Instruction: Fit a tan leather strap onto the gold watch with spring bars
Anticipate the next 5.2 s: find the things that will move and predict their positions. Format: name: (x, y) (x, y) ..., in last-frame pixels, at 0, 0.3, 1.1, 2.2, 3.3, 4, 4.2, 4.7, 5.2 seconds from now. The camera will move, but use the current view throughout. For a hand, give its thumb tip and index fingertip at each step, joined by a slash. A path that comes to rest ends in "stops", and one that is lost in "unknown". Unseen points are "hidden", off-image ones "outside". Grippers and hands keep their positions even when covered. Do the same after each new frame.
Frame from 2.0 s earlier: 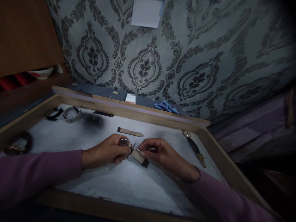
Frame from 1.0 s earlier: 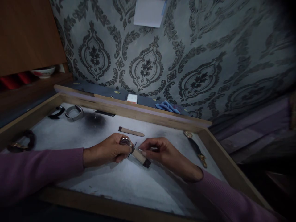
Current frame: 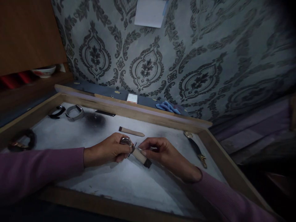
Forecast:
right hand: (139, 152)/(139, 152) (139, 151)/(139, 151) (139, 153)/(136, 152) (142, 149)/(142, 153) (138, 151)/(139, 160) (141, 150)/(139, 156) (143, 148)/(142, 155) stops

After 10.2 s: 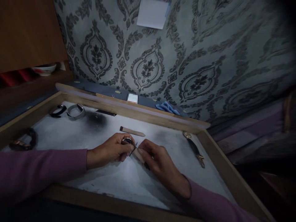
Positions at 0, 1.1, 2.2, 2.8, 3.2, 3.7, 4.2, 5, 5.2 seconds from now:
right hand: (139, 150)/(141, 158) (138, 149)/(140, 157) (138, 149)/(137, 157) (137, 150)/(135, 161) (138, 150)/(135, 160) (138, 149)/(135, 160) (138, 150)/(135, 158) stops

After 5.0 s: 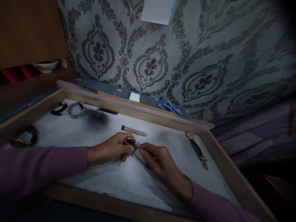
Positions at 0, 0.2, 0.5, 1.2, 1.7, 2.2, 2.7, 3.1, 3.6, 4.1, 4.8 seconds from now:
gold watch with tan leather half-strap: (131, 143) (131, 143) (131, 143) (130, 142) (130, 142) (130, 142) (130, 141) (131, 141) (131, 141) (131, 141) (128, 130)
thin metal spring bar tool: (139, 148) (139, 147) (139, 148) (139, 148) (138, 148) (139, 147) (139, 148) (143, 147) (147, 144) (149, 146) (153, 145)
left hand: (137, 151)/(135, 149) (136, 151)/(135, 149) (136, 152)/(134, 150) (137, 151)/(134, 149) (137, 150)/(134, 149) (138, 150)/(133, 149) (138, 149)/(133, 149) (135, 149)/(133, 148) (137, 141)/(133, 144) (137, 142)/(132, 145) (134, 130)/(130, 131)
right hand: (140, 150)/(137, 157) (140, 150)/(137, 157) (140, 150)/(137, 157) (140, 150)/(137, 157) (139, 150)/(137, 157) (140, 150)/(137, 157) (140, 150)/(138, 158) (142, 147)/(140, 154) (141, 145)/(143, 152) (142, 146)/(147, 152) (151, 136)/(148, 139)

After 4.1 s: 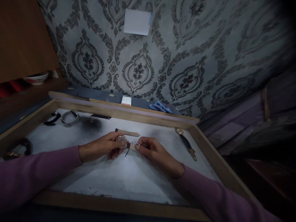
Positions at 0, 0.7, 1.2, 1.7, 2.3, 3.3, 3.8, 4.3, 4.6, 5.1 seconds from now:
gold watch with tan leather half-strap: (123, 142) (118, 132) (119, 127) (126, 123) stops
thin metal spring bar tool: (139, 145) (144, 144) (147, 134) (150, 127) (158, 135) (150, 157) (153, 165) stops
left hand: (129, 143)/(124, 146) (125, 132)/(122, 133) (128, 127)/(123, 129) (132, 122)/(127, 124) (124, 123)/(126, 122) (129, 168)/(144, 169) (133, 165)/(146, 164) (134, 168)/(146, 166) (135, 169)/(146, 168) (132, 166)/(145, 171)
right hand: (133, 145)/(139, 151) (142, 136)/(139, 139) (143, 137)/(142, 134) (146, 129)/(149, 127) (153, 133)/(157, 134) (155, 157)/(152, 160) (158, 166)/(156, 170) (158, 168)/(157, 171) (158, 168)/(157, 172) (156, 167)/(159, 176)

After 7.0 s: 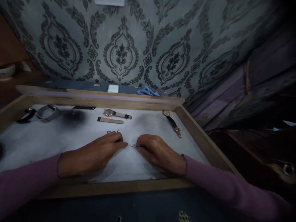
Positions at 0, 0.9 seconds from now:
left hand: (120, 150)/(127, 154) (114, 153)/(129, 154)

